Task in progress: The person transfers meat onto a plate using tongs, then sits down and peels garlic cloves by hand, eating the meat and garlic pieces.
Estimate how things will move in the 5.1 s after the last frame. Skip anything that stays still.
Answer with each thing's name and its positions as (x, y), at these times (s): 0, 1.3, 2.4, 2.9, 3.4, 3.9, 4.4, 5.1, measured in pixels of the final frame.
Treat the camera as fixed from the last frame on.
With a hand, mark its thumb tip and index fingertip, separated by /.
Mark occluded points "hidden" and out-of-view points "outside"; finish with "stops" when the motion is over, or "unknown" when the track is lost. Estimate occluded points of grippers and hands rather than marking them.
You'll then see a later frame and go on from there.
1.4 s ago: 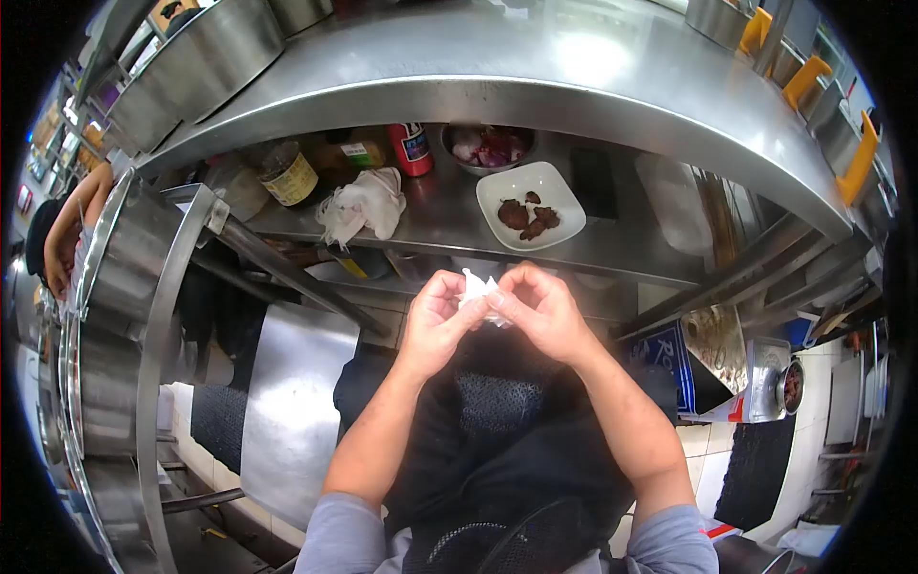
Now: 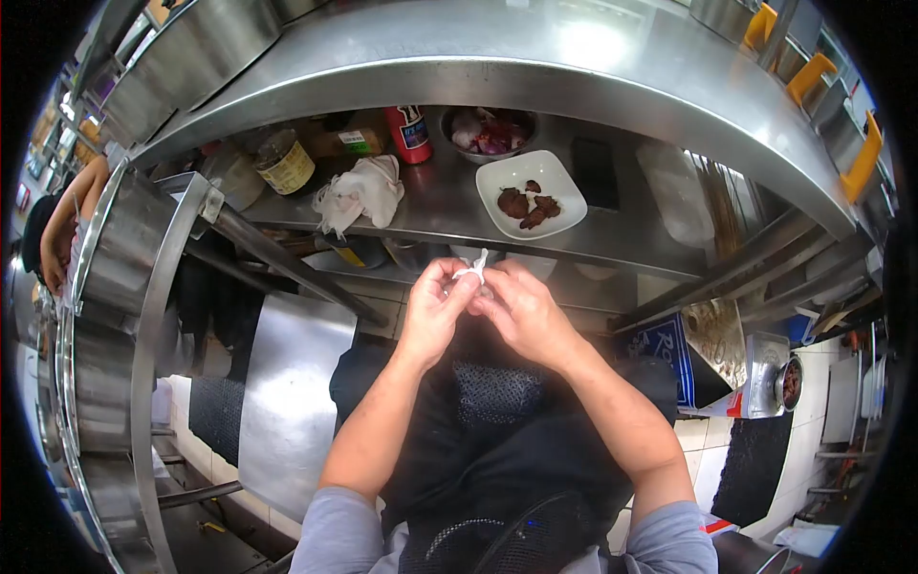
crumpled white tissue: (473, 271) (472, 276) (433, 257) (422, 257) (448, 271) (452, 272) (452, 274) (488, 296)
small brown meat piece: (532, 187) (532, 187) (535, 186) (528, 171) (517, 563) hidden hidden hidden
left hand: (472, 278)/(471, 273) (473, 278)/(471, 271) (429, 265)/(423, 260) (421, 262)/(407, 267) (451, 276)/(428, 279) (452, 277)/(434, 277) (451, 276)/(433, 279) (480, 286)/(487, 288)
right hand: (482, 299)/(480, 280) (488, 286)/(484, 275) (542, 184)/(547, 179) (526, 178)/(533, 170) (575, 519)/(570, 522) outside outside (494, 296)/(502, 294)

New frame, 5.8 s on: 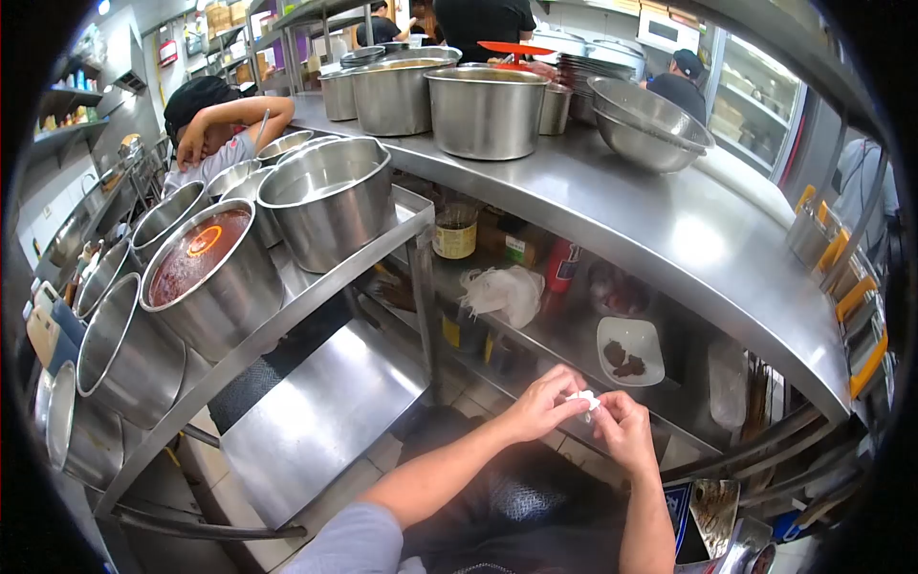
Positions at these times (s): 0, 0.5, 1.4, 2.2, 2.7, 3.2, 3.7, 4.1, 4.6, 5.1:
crumpled white tissue: (585, 402) (585, 396) (600, 398) (575, 352) (607, 303) (607, 316) (570, 325) (568, 353) (565, 387) (560, 419)
left hand: (586, 405)/(577, 399) (578, 392)/(575, 388) (588, 407)/(593, 396) (552, 345)/(549, 344) (587, 296)/(585, 292) (588, 300)/(578, 302) (542, 320)/(541, 313) (535, 318)/(538, 315) (565, 423)/(561, 420) (556, 426)/(554, 425)
right hand: (594, 408)/(596, 408) (599, 409)/(596, 399) (602, 403)/(602, 398) (624, 404)/(620, 401) (620, 421)/(621, 423) (615, 442)/(617, 441) (611, 460)/(616, 452) (596, 460)/(599, 459) (592, 476)/(586, 476) (591, 466)/(584, 464)

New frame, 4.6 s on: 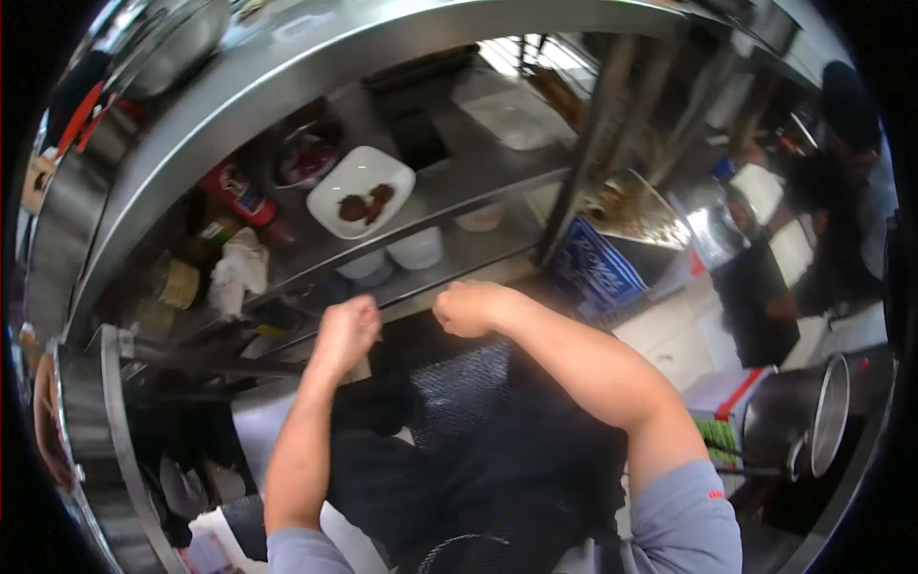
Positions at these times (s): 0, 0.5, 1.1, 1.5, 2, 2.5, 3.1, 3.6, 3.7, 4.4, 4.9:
crumpled white tissue: (325, 299) (364, 324) (335, 313) (315, 306) (387, 314) (390, 312) (288, 273) (293, 229) (299, 219) (303, 212) (303, 212)
left hand: (373, 318)/(365, 321) (375, 324)/(372, 327) (345, 303)/(332, 324) (319, 316)/(308, 300) (382, 325)/(373, 304) (377, 319)/(376, 303) (284, 285)/(279, 268) (299, 237)/(284, 227) (301, 235)/(280, 224) (293, 364)/(301, 371) (319, 413)/(331, 414)
right hand: (457, 325)/(455, 328) (442, 322)/(436, 325) (453, 321)/(448, 319) (466, 277)/(473, 280) (383, 336)/(391, 318) (399, 326)/(409, 316) (448, 340)/(443, 331) (452, 347)/(451, 337) (452, 345)/(449, 334) (436, 334)/(445, 327) (453, 327)/(449, 322)

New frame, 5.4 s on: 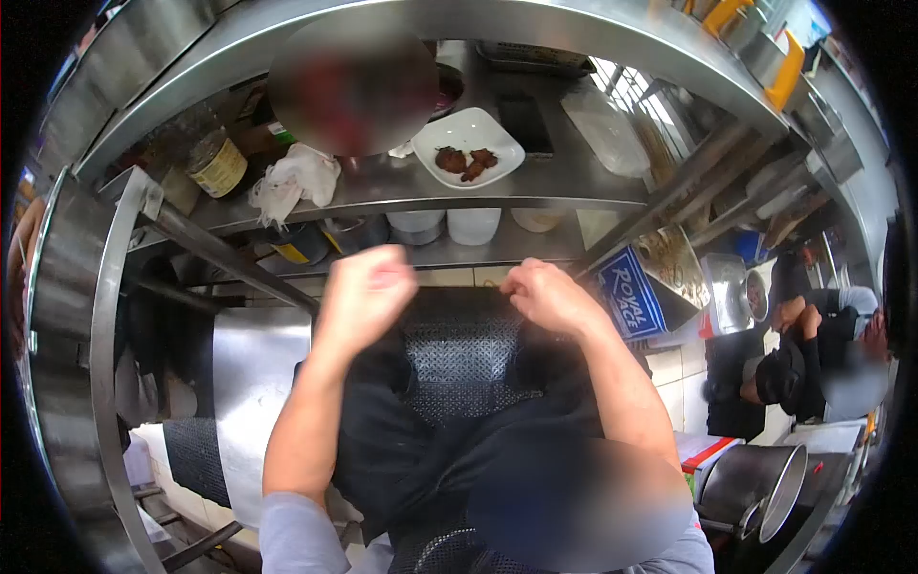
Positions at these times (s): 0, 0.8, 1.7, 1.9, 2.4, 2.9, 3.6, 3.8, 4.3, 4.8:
oblong brown meat piece: (483, 158) (483, 158) (483, 158) (483, 158) (478, 138) (493, 127) (535, 180) (547, 169) (526, 161) (504, 168)
left hand: (406, 276)/(389, 287) (467, 358)/(467, 335) (464, 358)/(462, 336) (468, 349)/(466, 329) (467, 330)/(463, 312) (463, 279)/(456, 268) (510, 178)/(495, 142) (532, 165)/(514, 119) (513, 183)/(497, 144) (490, 170)/(475, 149)
right hand: (518, 297)/(512, 291) (547, 254)/(540, 244) (519, 161)/(522, 156) (495, 156)/(502, 145) (485, 150)/(487, 134) (503, 123)/(504, 123) (555, 199)/(554, 177) (575, 182)/(571, 152) (547, 180)/(553, 150) (521, 181)/(528, 157)

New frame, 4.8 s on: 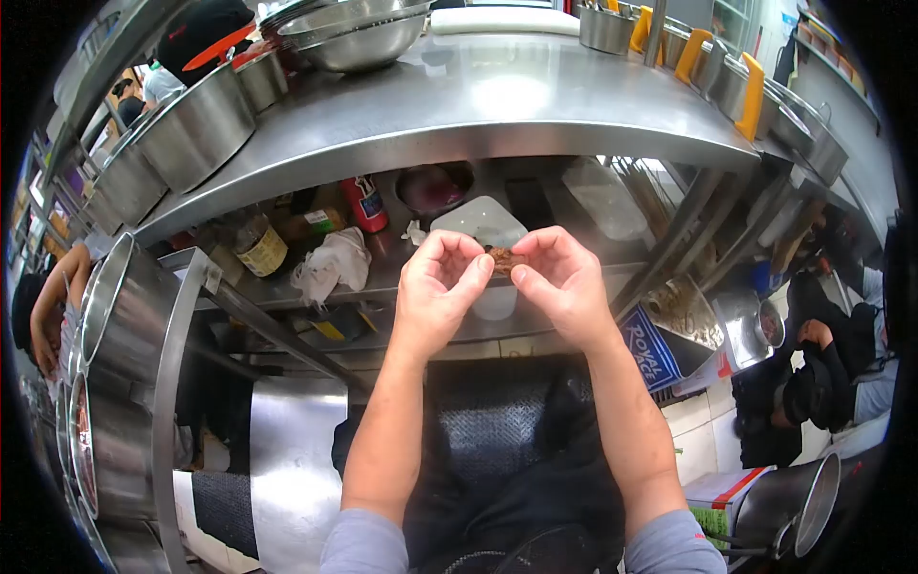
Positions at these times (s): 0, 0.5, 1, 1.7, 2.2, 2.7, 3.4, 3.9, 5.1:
oblong brown meat piece: (501, 260) (506, 259) (487, 258) hidden hidden hidden hidden (444, 274) (497, 236)
left hand: (490, 263)/(478, 247) (500, 278)/(488, 249) (481, 270)/(471, 244) outside (383, 572)/(383, 567) outside/(500, 568) (544, 512)/(541, 501) (462, 279)/(455, 263) (410, 233)/(402, 221)
right hand: (514, 269)/(518, 249) (526, 269)/(528, 241) (536, 264)/(530, 233) (565, 250)/(553, 240) (558, 248)/(547, 240) (573, 337)/(566, 300) (564, 498)/(559, 467) (582, 458)/(577, 410) (523, 387)/(519, 378)

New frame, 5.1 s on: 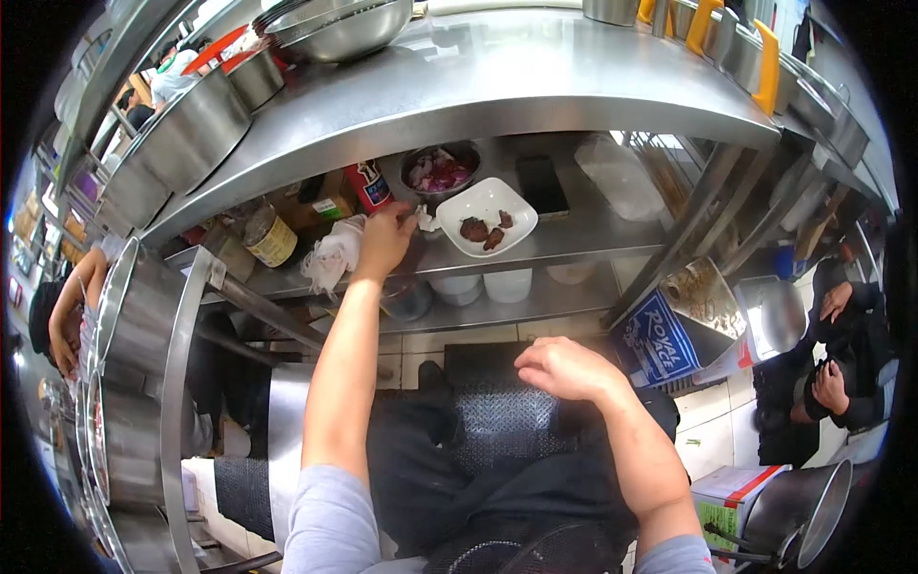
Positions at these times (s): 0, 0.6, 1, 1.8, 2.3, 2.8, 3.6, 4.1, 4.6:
crumpled white tissue: (426, 218) (437, 274) (515, 329) (507, 334) (498, 339) (500, 344) (495, 329) (457, 323) (444, 325)
left hand: (414, 219)/(407, 206) (425, 279)/(422, 279) (506, 342)/(504, 334) (500, 336)/(493, 328) (494, 334)/(486, 329) (501, 338)/(496, 332) (497, 330)/(499, 312) (457, 312)/(460, 310) (445, 316)/(447, 323)
right hand: (527, 377)/(524, 367) (532, 351)/(532, 332) (517, 339)/(526, 333) (517, 334)/(518, 317) (505, 336)/(507, 328) (519, 330)/(519, 326) (510, 337)/(504, 326) (513, 222)/(523, 215) (503, 216)/(508, 203)

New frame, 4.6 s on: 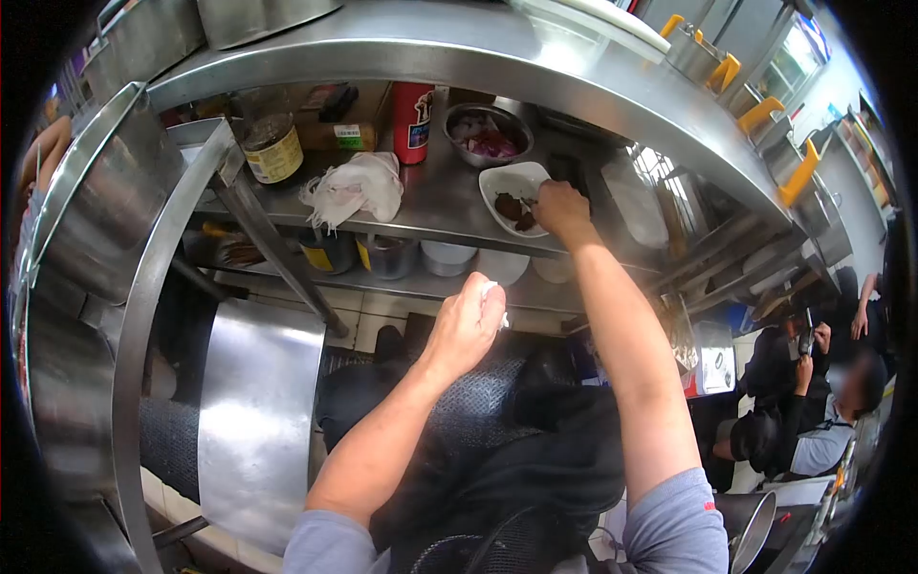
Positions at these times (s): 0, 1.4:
crumpled white tissue: (493, 298) (515, 260)
oblong brown meat piece: (531, 204) (585, 221)
left hand: (500, 290)/(491, 297) (549, 260)/(539, 246)
right hand: (541, 204)/(545, 193) (607, 232)/(599, 209)

